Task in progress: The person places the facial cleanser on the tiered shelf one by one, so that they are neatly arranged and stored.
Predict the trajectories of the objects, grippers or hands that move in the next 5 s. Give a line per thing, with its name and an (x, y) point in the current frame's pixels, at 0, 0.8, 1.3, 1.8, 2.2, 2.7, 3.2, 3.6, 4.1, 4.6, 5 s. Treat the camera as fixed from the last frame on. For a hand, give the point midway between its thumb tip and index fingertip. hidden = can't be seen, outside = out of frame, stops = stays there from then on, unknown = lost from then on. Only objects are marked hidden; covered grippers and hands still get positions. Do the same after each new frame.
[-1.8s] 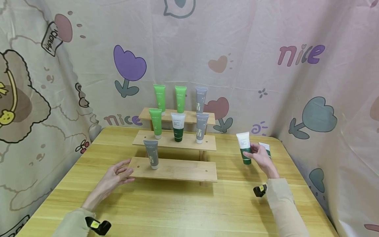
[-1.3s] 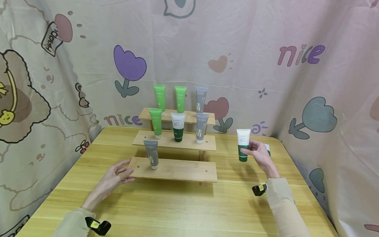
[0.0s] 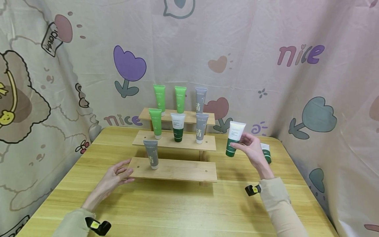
white and green cleanser tube: (234, 139) (225, 139) (215, 141) (203, 145) (196, 148) (191, 150) (184, 152) (179, 154) (177, 156) stops
right hand: (230, 141) (221, 141) (211, 143) (199, 146) (192, 149) (186, 152) (179, 153) (175, 156) (172, 156) stops

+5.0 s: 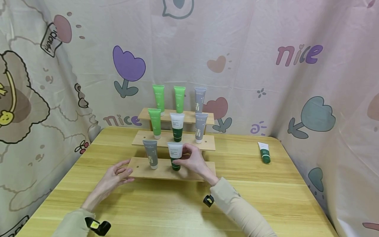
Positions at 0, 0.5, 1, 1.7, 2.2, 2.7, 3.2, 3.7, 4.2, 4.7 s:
right hand: (171, 157) (171, 157) (171, 157) (189, 149) (211, 144) (231, 142) (245, 146) (253, 151) (259, 155) (262, 157)

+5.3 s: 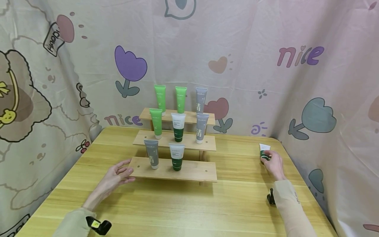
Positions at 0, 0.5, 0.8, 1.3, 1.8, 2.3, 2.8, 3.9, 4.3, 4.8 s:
white and green cleanser tube: (265, 153) (260, 154) (255, 155) (254, 155) (254, 155) (253, 155) (251, 153) (249, 144) (247, 142) (244, 138)
right hand: (262, 157) (261, 157) (259, 157) (258, 159) (258, 160) (258, 160) (256, 158) (251, 150) (248, 147) (244, 144)

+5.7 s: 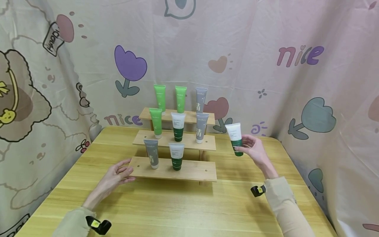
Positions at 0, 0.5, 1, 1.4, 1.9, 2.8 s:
white and green cleanser tube: (236, 139) (228, 142) (220, 146) (212, 149) (203, 153) (199, 158)
right hand: (235, 143) (225, 146) (216, 150) (208, 154) (198, 159) (193, 160)

